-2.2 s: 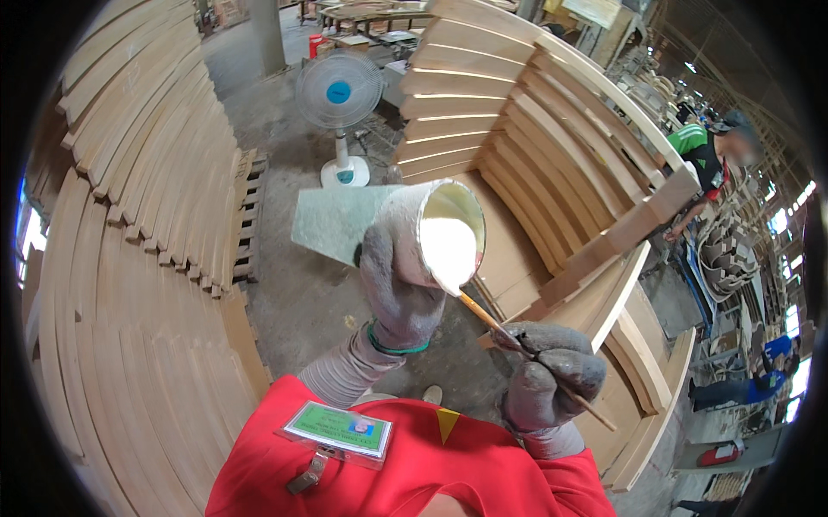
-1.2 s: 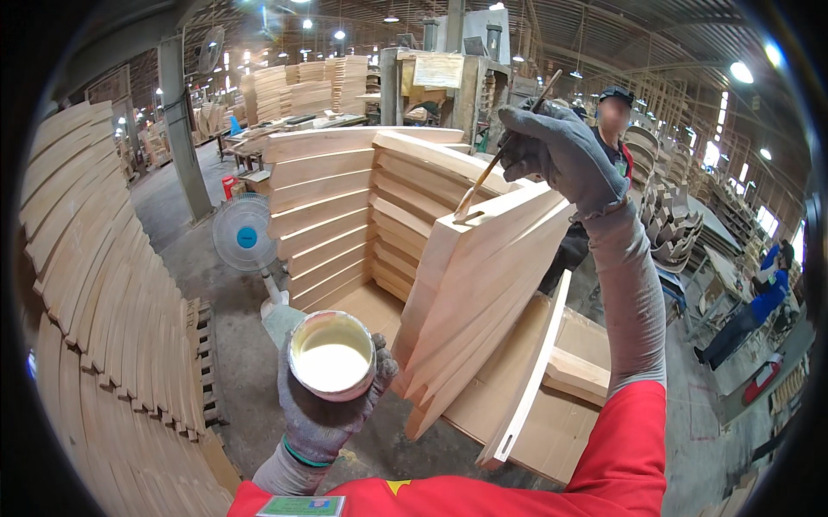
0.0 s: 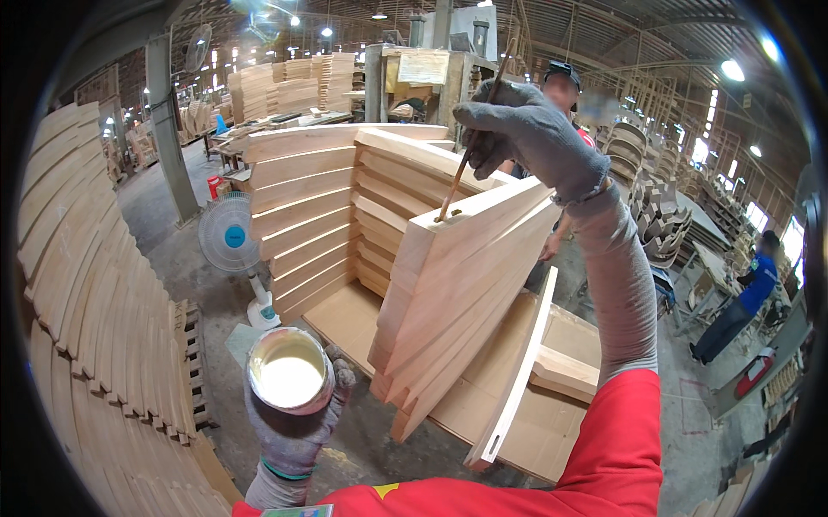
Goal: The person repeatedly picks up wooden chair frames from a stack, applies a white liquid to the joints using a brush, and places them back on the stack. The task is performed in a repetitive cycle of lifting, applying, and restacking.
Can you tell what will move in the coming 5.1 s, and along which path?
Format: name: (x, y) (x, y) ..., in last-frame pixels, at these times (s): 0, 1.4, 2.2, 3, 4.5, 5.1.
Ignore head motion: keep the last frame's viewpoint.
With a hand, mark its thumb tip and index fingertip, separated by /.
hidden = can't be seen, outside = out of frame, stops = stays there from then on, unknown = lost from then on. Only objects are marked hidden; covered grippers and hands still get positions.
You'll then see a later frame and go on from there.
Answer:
glue cup with flat metal base plate: (290, 371) (281, 376) (309, 377) (339, 363) (299, 371) (297, 375)
thin wooden glue brush: (475, 137) (520, 145) (421, 418) (416, 328) (465, 191) (453, 193)
left hand: (254, 371)/(290, 341) (241, 365)/(290, 342) (278, 380)/(309, 336) (285, 345)/(337, 329) (258, 355)/(304, 341) (260, 360)/(303, 343)
right hand: (463, 109)/(463, 122) (539, 117)/(517, 114) (443, 420)/(446, 401) (456, 296)/(452, 296) (455, 163)/(459, 181) (429, 187)/(442, 197)

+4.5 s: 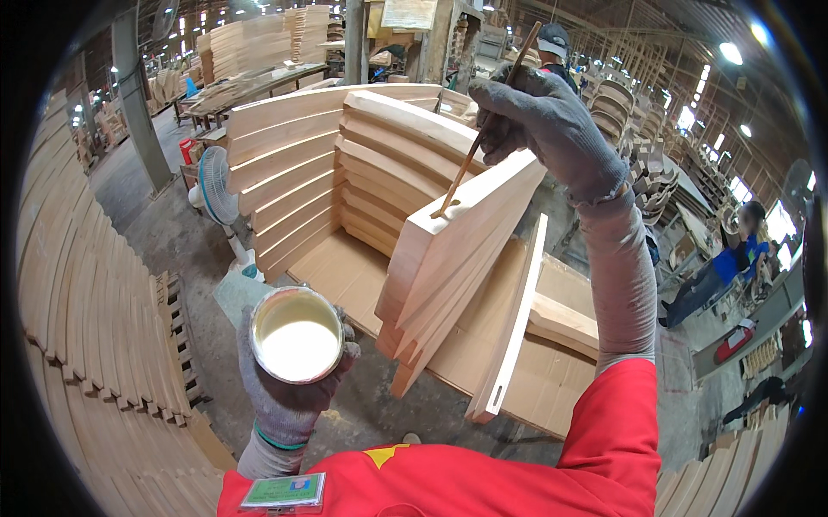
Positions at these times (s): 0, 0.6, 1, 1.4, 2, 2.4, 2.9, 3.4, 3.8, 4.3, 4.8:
glue cup with flat metal base plate: (296, 335) (295, 340) (287, 352) (282, 329) (200, 266) (170, 247) (174, 221) (177, 215) (171, 224) (169, 217) (174, 223)
thin wooden glue brush: (489, 120) (476, 122) (472, 129) (507, 129) (217, 281) (185, 262) (191, 199) (266, 62) (264, 73) (273, 57) (266, 65)
left hand: (249, 322)/(299, 299) (251, 328)/(298, 302) (250, 349)/(284, 314) (296, 335)/(291, 293) (164, 246)/(193, 225) (136, 253)/(159, 228) (146, 228)/(167, 209) (156, 213)/(181, 198) (151, 223)/(176, 209) (155, 214)/(177, 207) (154, 225)/(178, 208)
right hand: (482, 89)/(479, 110) (452, 112)/(461, 127) (472, 108)/(461, 114) (534, 94)/(514, 94) (217, 285)/(227, 264) (187, 263)/(192, 249) (196, 185)/(203, 182) (261, 45)/(265, 52) (260, 53)/(264, 60) (260, 48)/(270, 53) (251, 63)/(262, 70)

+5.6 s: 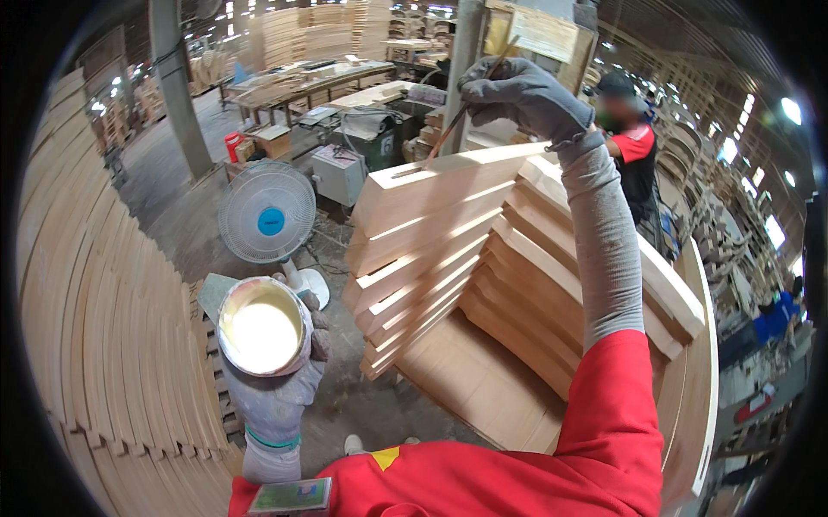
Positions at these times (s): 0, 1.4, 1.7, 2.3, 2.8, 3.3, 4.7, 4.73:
glue cup with flat metal base plate: (264, 326) (359, 166) (288, 239) (314, 315) (308, 305) (324, 310) (288, 321) (287, 319)
thin wooden glue brush: (471, 101) (653, 248) (618, 263) (386, 337) (390, 357) (394, 262) (429, 152) (428, 151)
H-shaped wooden chair frame: (634, 240) (599, 203) (628, 220) stops
left hand: (254, 321)/(271, 287) (375, 212)/(360, 155) (254, 231)/(295, 206) (253, 305)/(287, 280) (263, 316)/(281, 283) (277, 294)/(319, 274) (257, 308)/(296, 291) (253, 307)/(295, 292)
right hand: (474, 83)/(461, 86) (642, 232)/(645, 224) (640, 203)/(616, 190) (398, 344)/(411, 323) (387, 368)/(395, 354) (424, 240)/(425, 235) (408, 141)/(415, 146) (407, 142)/(414, 147)

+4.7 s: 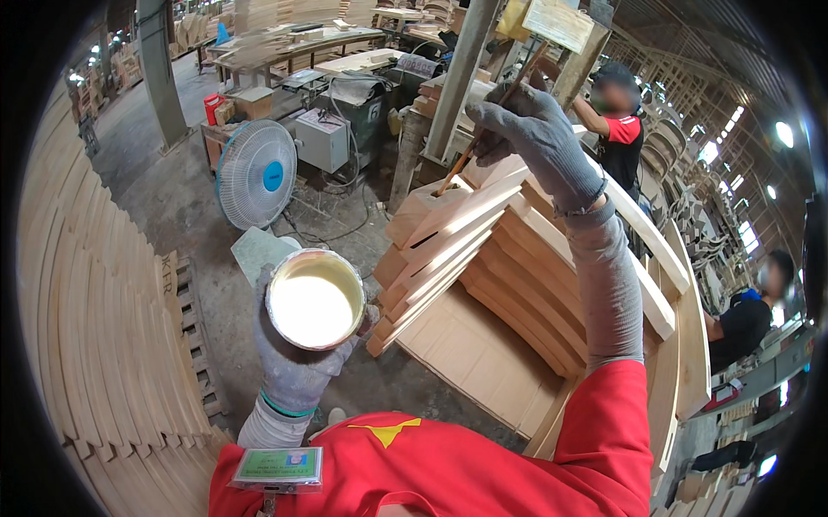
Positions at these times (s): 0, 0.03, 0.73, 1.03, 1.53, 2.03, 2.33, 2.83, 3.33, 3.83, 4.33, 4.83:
glue cup with flat metal base plate: (314, 300) (314, 298) (306, 300) (304, 304) (311, 334) (331, 437) outside outside (576, 513) (611, 490) stops
thin wooden glue brush: (492, 119) (491, 118) (500, 110) (496, 107) (498, 114) (488, 354) (456, 500) outside (646, 497) (706, 377) (708, 376) (704, 383)
left hand: (277, 286)/(320, 263) (272, 286)/(319, 264) (272, 291)/(307, 262) (279, 305)/(308, 271) (302, 341)/(300, 293) (248, 433)/(285, 377) outside/(237, 475) outside outside/(568, 491) (591, 499)/(617, 465) stops
right hand: (476, 104)/(472, 109) (474, 105)/(470, 111) (472, 117)/(470, 116) (474, 112)/(472, 114) (507, 118)/(495, 108) (522, 414)/(515, 379) outside outside (677, 512)/(676, 502) (731, 397)/(720, 385) (734, 393)/(721, 382) (725, 413)/(714, 395)

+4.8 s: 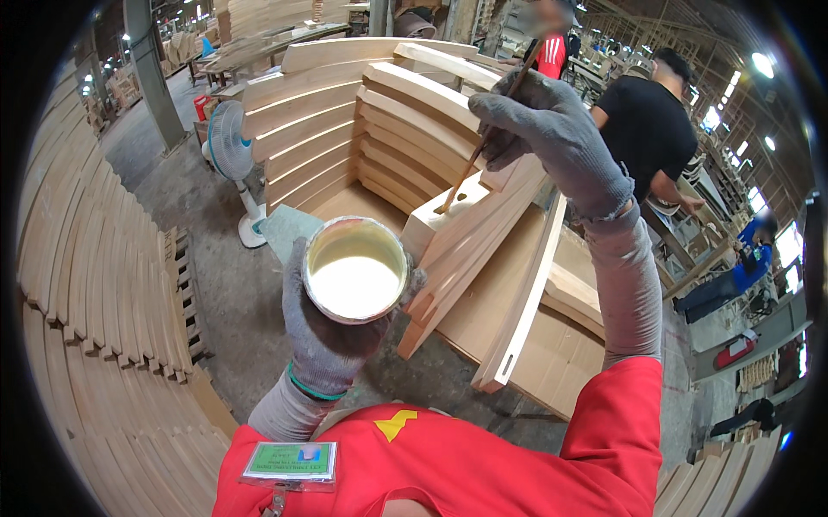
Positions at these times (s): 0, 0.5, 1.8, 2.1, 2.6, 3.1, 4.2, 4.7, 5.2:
glue cup with flat metal base plate: (354, 270) (354, 272) (324, 231) (355, 230) (362, 215) (354, 205) hidden hidden hidden
thin wooden glue brush: (492, 127) (476, 119) hidden (361, 243) (391, 239) (381, 234) hidden hidden hidden
left hand: (307, 256)/(358, 231) (307, 254)/(363, 234) (305, 216)/(330, 212) (342, 213)/(351, 212) (349, 221)/(352, 206) (313, 241)/(323, 247) unknown
right hand: (479, 103)/(480, 113) (459, 119)/(463, 123) (502, 273)/(520, 263) (343, 233)/(350, 223) (380, 238)/(384, 241) (357, 300)/(358, 301) unknown

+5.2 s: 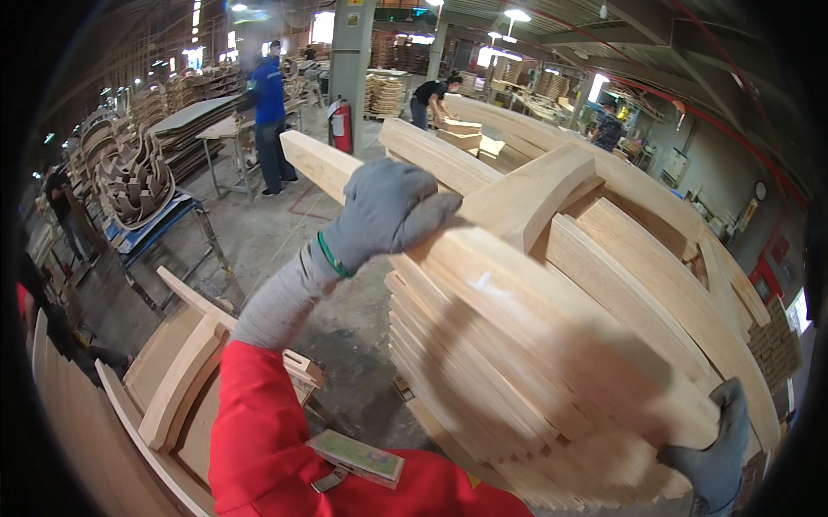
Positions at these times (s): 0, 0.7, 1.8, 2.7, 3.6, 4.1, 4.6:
H-shaped wooden chair frame: (530, 194) (551, 164) (117, 318) (155, 349) (487, 496) stops
H-shaped wooden chair frame: (715, 278) (715, 278) hidden hidden (720, 283) (680, 294) (652, 280)
left hand: (455, 212)/(443, 204) (489, 180)/(479, 156) (98, 334)/(106, 315) (129, 331)/(129, 333) (673, 286)/(641, 239) (544, 309)/(523, 215) (669, 338)/(636, 290)
right hand: (663, 452)/(709, 399) (564, 425)/(576, 406) (332, 358)/(344, 328) (290, 369)/(300, 341) (775, 406)/(782, 397) (746, 451)/(749, 447) (705, 462)/(705, 463)

